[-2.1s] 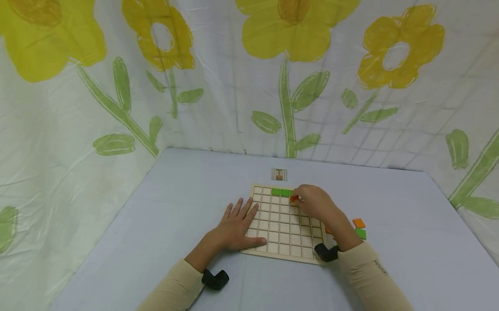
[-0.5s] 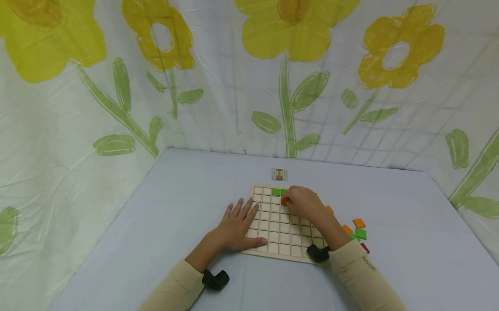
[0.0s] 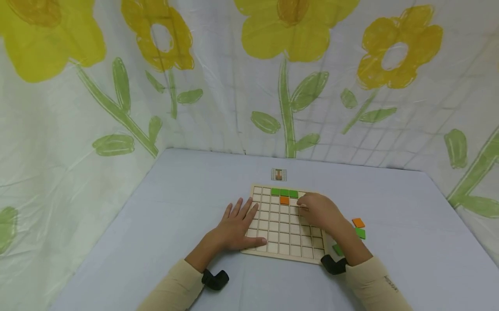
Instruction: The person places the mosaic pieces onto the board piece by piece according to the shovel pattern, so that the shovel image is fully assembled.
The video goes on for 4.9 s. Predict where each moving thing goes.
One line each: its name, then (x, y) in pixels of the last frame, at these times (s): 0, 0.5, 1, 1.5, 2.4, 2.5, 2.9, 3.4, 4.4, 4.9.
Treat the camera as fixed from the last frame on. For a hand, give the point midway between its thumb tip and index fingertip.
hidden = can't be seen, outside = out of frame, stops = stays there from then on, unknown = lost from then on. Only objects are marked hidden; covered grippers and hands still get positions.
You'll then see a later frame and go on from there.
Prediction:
orange square tile: (329, 210) (330, 210) (330, 210) (330, 209) (322, 208) (320, 209) (316, 207) (309, 207) (291, 207) (286, 209)
right hand: (296, 209) (323, 212) (328, 213) (327, 212) (319, 210) (318, 210) (312, 209) (304, 208) (287, 210) (283, 210)

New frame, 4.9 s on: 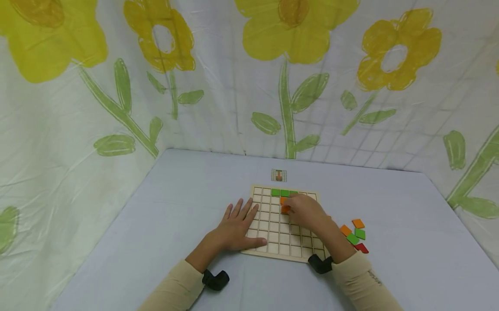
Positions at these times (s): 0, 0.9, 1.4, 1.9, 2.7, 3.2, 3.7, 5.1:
orange square tile: (327, 219) (327, 219) (327, 219) (328, 220) (328, 220) (329, 218) (327, 217) (307, 217)
right hand: (284, 211) (288, 215) (324, 220) (326, 222) (328, 222) (328, 222) (325, 221) (306, 220)

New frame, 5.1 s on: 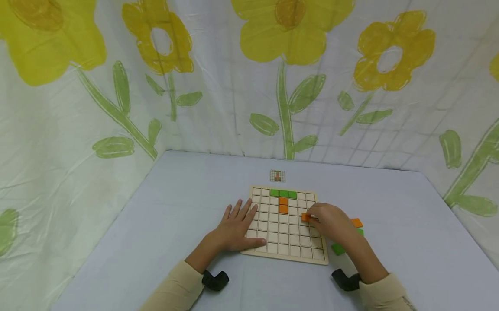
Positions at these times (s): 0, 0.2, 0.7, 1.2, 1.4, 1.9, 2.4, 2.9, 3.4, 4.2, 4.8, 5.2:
orange square tile: (306, 217) (301, 218) (293, 218) (287, 219) stops
right hand: (305, 220) (301, 220) (292, 219) (285, 221) (284, 221) (282, 221) (281, 223) (290, 229) (331, 230) (338, 233) (334, 230) (329, 228)

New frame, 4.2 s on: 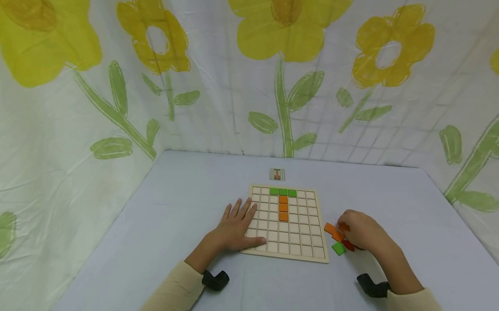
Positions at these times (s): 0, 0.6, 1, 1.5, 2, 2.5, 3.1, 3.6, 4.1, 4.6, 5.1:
orange square tile: (343, 227) (342, 225) (336, 224) (330, 226) (322, 225) (309, 225) (294, 225) (287, 225) stops
right hand: (338, 231) (334, 228) (329, 227) (322, 229) (314, 230) (300, 229) (286, 230) (281, 230) (278, 231) (284, 234) (311, 225)

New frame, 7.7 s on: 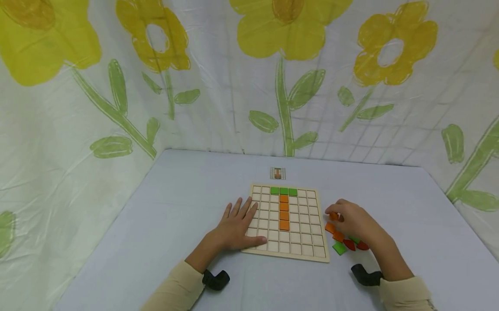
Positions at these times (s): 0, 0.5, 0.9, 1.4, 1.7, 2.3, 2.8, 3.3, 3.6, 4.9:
orange square tile: (334, 216) (325, 217) (316, 219) (307, 223) (299, 225) (288, 226) (278, 226) (273, 226) stops
right hand: (325, 220) (319, 219) (310, 222) (300, 228) (294, 229) (283, 230) (275, 230) (269, 229) (270, 231) (325, 229)

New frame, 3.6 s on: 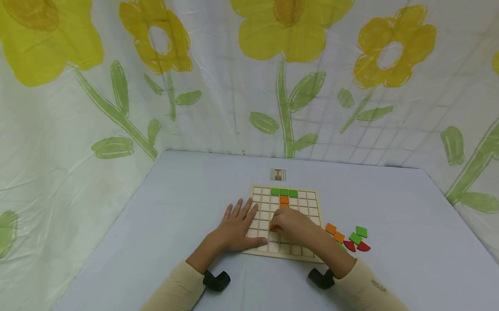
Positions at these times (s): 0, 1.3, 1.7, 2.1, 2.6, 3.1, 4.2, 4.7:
orange square tile: (331, 229) (331, 227) (329, 226) (330, 226) (329, 225) (322, 227) (309, 229) (302, 228)
right hand: (270, 231) (325, 231) (323, 229) (323, 229) (322, 229) (315, 230) (303, 232) (296, 232)

